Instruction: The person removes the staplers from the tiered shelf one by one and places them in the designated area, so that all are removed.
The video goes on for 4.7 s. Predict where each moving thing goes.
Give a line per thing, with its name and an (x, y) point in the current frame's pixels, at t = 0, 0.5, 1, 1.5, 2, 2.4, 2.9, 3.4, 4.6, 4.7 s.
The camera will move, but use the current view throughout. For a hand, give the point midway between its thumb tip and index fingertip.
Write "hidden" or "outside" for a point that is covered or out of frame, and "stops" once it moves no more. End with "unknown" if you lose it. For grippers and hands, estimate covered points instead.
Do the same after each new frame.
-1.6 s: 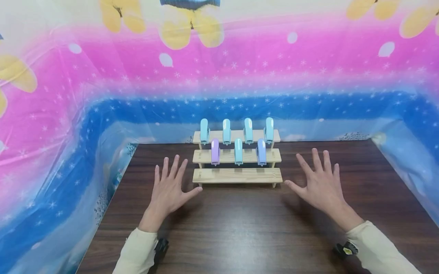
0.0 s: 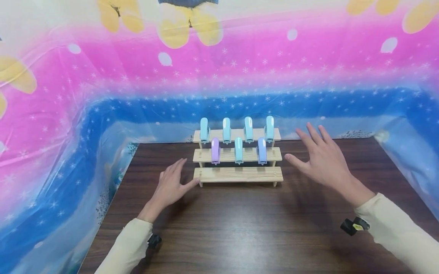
light blue mini stapler: (270, 129) (270, 129) (270, 129) (270, 129) (270, 129) (269, 128) (270, 128) (274, 125) (297, 131) (297, 133)
right hand: (284, 142) (277, 131) (270, 127) (267, 126) (262, 129) (261, 132) (262, 132) (267, 128) (288, 133) (289, 135)

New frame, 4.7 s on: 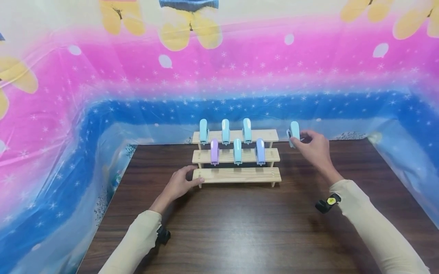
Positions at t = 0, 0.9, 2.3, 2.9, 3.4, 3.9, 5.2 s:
light blue mini stapler: (294, 134) (291, 152) (290, 160) stops
right hand: (286, 136) (285, 152) (284, 159) (286, 154) (280, 141) (269, 135) (242, 132)

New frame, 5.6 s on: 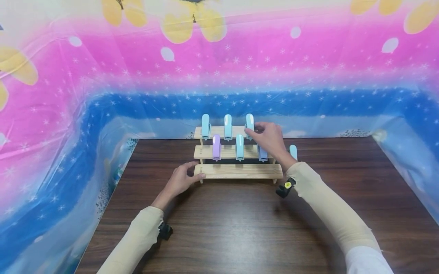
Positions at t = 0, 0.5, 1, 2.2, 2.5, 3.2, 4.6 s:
light blue mini stapler: (250, 126) (249, 126) (252, 121) (283, 119) (292, 121) (307, 134) (305, 155)
right hand: (243, 127) (243, 128) (246, 124) (275, 121) (283, 124) (299, 134) (299, 154)

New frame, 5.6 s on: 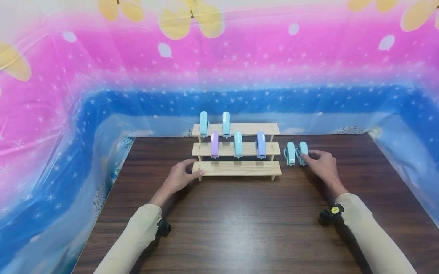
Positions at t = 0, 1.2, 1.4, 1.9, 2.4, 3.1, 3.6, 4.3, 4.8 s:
right hand: (298, 152) (288, 131) (282, 128) (259, 121) (242, 119) (224, 125) (220, 127) (221, 128) (225, 121)

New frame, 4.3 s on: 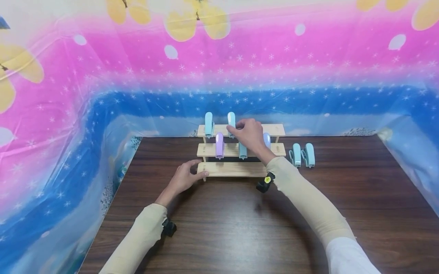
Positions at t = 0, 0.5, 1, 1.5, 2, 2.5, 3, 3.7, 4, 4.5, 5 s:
light blue mini stapler: (231, 124) (235, 118) (248, 113) (269, 111) (296, 116) (315, 125) (324, 137) (323, 148) (322, 152) stops
right hand: (226, 129) (230, 122) (242, 117) (262, 115) (287, 118) (306, 128) (316, 138) (316, 148) (315, 151) stops

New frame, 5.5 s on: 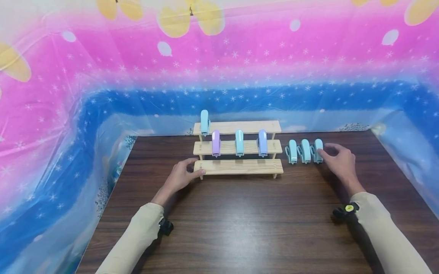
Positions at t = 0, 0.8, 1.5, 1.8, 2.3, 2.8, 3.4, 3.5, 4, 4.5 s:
right hand: (313, 146) (300, 136) (278, 128) (268, 125) (248, 119) (231, 114) (212, 115) (210, 116) (203, 121) (201, 123)

